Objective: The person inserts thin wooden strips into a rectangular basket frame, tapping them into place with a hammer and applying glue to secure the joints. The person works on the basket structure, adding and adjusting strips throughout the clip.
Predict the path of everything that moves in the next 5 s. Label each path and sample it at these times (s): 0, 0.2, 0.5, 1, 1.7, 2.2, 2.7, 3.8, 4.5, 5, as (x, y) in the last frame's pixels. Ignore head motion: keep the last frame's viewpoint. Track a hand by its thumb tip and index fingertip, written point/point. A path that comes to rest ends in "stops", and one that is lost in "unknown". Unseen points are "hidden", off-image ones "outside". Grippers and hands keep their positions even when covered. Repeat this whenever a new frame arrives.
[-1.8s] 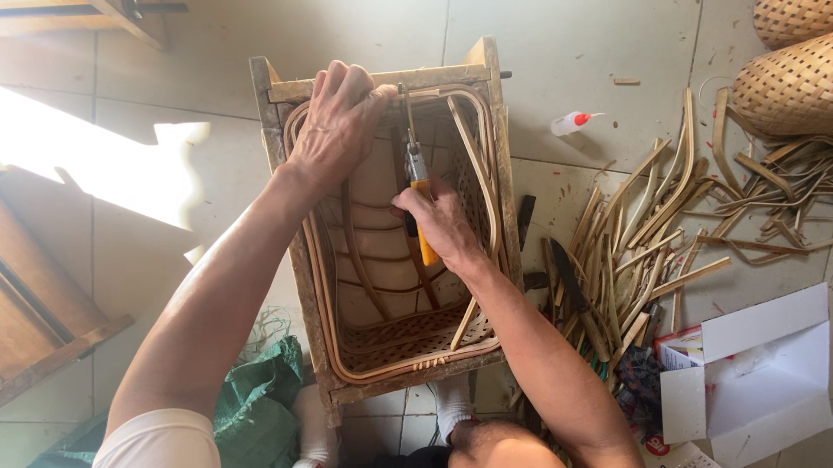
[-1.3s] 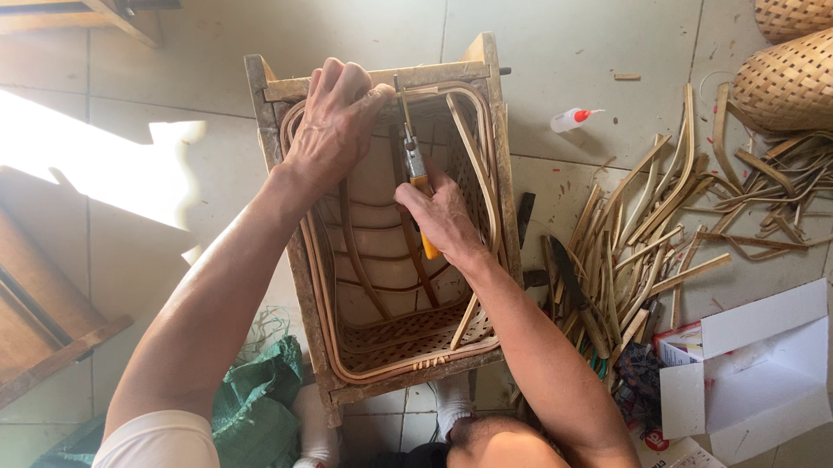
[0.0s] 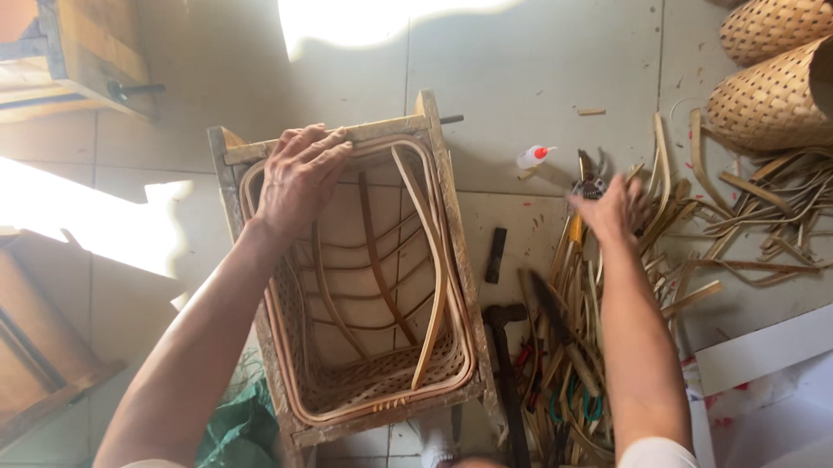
long curved bamboo strip: (440, 264) (440, 264) (433, 272) (539, 251) (550, 267) stops
left hand: (345, 158)/(347, 148) (347, 160)/(349, 150) (339, 157)/(340, 148) (348, 157)/(347, 146) (341, 169)/(346, 155) (353, 178)/(351, 169) (353, 182)/(355, 174) (357, 188)/(347, 179) (355, 176)/(345, 176) (351, 167)/(338, 168)
right hand: (567, 198)/(616, 178) (472, 185)/(475, 181) (389, 181)/(403, 152) (493, 152)/(505, 129) (355, 153)/(360, 157) (368, 153)/(372, 155) (372, 158)/(376, 160) (368, 154)/(370, 158) (419, 160)/(420, 137) (453, 316)/(457, 317)

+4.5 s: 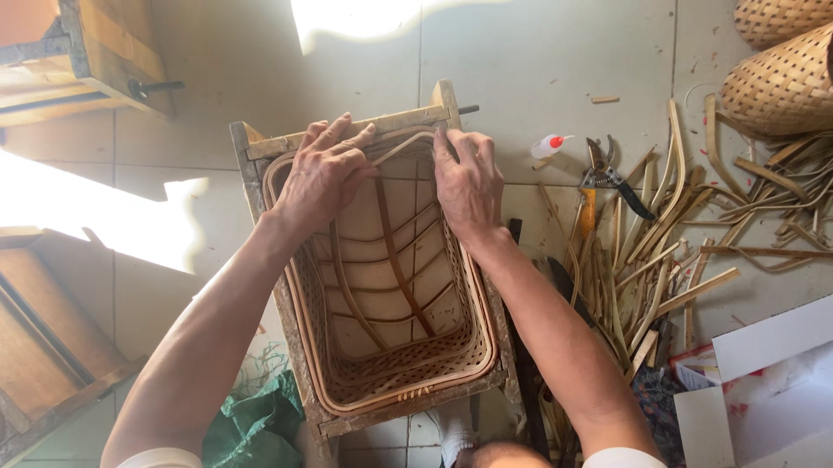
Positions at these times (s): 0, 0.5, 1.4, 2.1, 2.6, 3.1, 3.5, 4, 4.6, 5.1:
hammer: (521, 334) (521, 334) (521, 334) (521, 334) (521, 334) (521, 334) (533, 323) (484, 429) (508, 399) (499, 360)
left hand: (372, 170)/(361, 171) (367, 162)/(354, 163) (348, 169)/(349, 171) (345, 168)/(337, 169) (339, 165)/(331, 172) (344, 172)/(335, 168) (343, 171)/(333, 173) (332, 174)/(327, 170) (331, 156)/(325, 165) (335, 170)/(322, 170)
right hand: (437, 153)/(437, 129) (473, 312)/(477, 313) (414, 439)/(386, 384) (347, 422)/(356, 416) (373, 368)/(396, 365) (561, 314)/(560, 314) (530, 332)/(534, 318) (499, 424)/(483, 390) (527, 392)/(516, 357) (527, 358)/(535, 336)

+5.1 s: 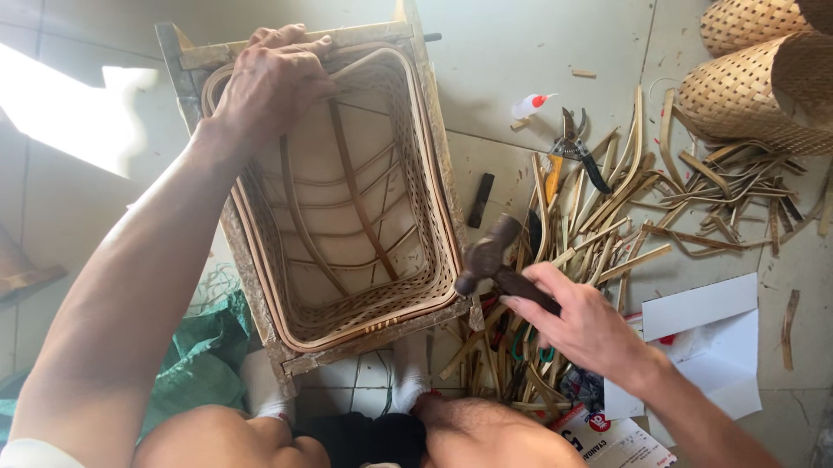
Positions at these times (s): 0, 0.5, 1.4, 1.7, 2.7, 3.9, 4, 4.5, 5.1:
hammer: (514, 282) (482, 272) (358, 299) (428, 201) (535, 167) (532, 126) (527, 169) (516, 195) (511, 202)
left hand: (334, 87)/(319, 85) (332, 82)/(322, 82) (320, 73)/(315, 68) (327, 77)/(320, 78) (333, 78)/(323, 84) (318, 84)/(312, 86) (319, 85)/(309, 87) (330, 82)/(321, 82) (325, 88)/(318, 85)
right hand: (512, 301)/(520, 283) (472, 287)/(489, 271) (369, 323)/(368, 299) (429, 225)/(420, 210) (534, 166)/(533, 156) (524, 135)/(528, 118) (520, 172)/(523, 162) (511, 196)/(525, 182) (273, 233)/(276, 221)

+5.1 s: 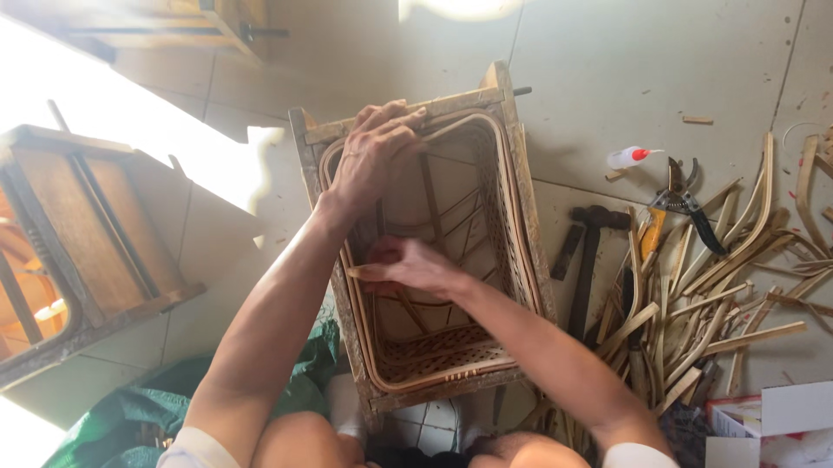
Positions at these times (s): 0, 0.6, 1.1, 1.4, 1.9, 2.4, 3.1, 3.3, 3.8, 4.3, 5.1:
long curved bamboo strip: (638, 279) (638, 279) (638, 279) (638, 279) (638, 279) (638, 279) (638, 279) (638, 279) (638, 279) (652, 291) (556, 219)
left hand: (421, 148)/(416, 144) (420, 143)/(411, 140) (425, 146)/(424, 118) (426, 145)/(427, 118) (436, 146)/(433, 117) (434, 135)/(430, 109) (431, 134)/(432, 111) (430, 133)/(431, 113) (413, 133)/(417, 120) (422, 127)/(422, 109) (423, 130)/(423, 106)
right hand: (363, 276)/(365, 261) (353, 266)/(350, 262) (359, 270)/(352, 263) (371, 252)/(363, 246) (535, 214)/(502, 195) (508, 201)/(480, 199) (441, 124)/(438, 131) (438, 146)/(437, 140) (652, 250)/(656, 250) (641, 254)/(644, 254) (507, 141)/(508, 111)

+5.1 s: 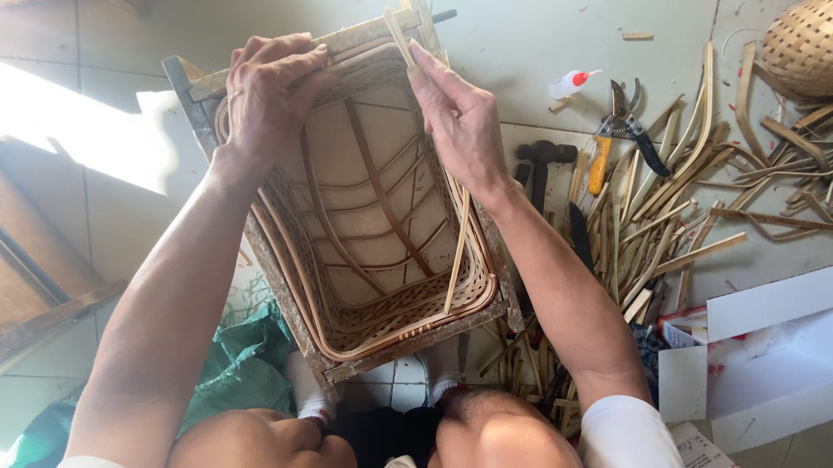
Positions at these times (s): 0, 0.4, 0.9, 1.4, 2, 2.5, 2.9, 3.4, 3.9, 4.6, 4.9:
woven basket in wooden frame: (358, 195) (358, 195) (358, 195) (358, 195) (358, 195) (358, 195) (358, 195) (374, 208) (376, 182) (355, 202) (333, 196)
long curved bamboo strip: (462, 162) (464, 164) (455, 175) (451, 173) (436, 186) (444, 190) (447, 181) (362, 109) stops
hammer: (539, 189) (539, 189) (539, 189) (539, 189) (539, 189) (539, 189) (539, 189) (539, 189) (539, 189) (589, 166) (540, 177)
left hand: (327, 80)/(322, 51) (324, 81)/(319, 52) (323, 82)/(323, 57) (324, 83)/(323, 55) (306, 79)/(341, 40) (321, 74)/(353, 52) (311, 86)/(358, 51) (306, 97)/(265, 75) (215, 154)/(190, 150) (224, 175)/(128, 134) (194, 197)/(135, 126)
right hand: (413, 80)/(414, 45) (412, 86)/(409, 51) (402, 99)/(399, 63) (399, 102)/(394, 69) (373, 114)/(369, 85) (381, 118)/(377, 91) (378, 127)/(386, 83) (481, 347)/(491, 346) (526, 220)/(514, 211) (574, 156)/(579, 161) (544, 191)/(534, 184)

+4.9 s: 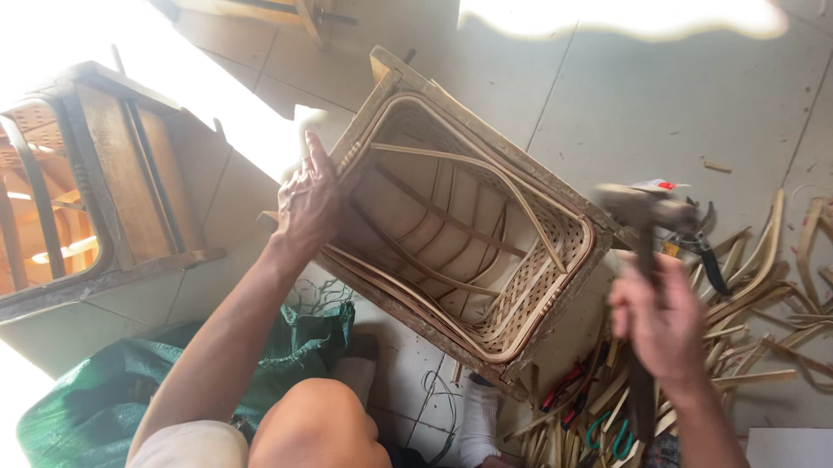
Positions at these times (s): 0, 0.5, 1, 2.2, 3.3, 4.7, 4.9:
woven basket in wooden frame: (449, 227) (431, 230) (431, 230) (431, 230) (440, 234) (448, 259) (450, 259)
hammer: (646, 257) (359, 171) (358, 159) (404, 133) (390, 271) (598, 355) (603, 343)
left hand: (319, 197)/(304, 132) (329, 190)/(290, 141) (349, 183)/(295, 143) (371, 181)/(336, 165) (358, 194)/(328, 177) (429, 366)/(451, 316) (424, 361)/(438, 321)
right hand: (632, 273)/(622, 266) (360, 191)/(356, 160) (360, 179)/(355, 133) (403, 145)/(405, 110) (398, 291)/(392, 250) (597, 366)/(592, 346) (602, 361)/(602, 329)

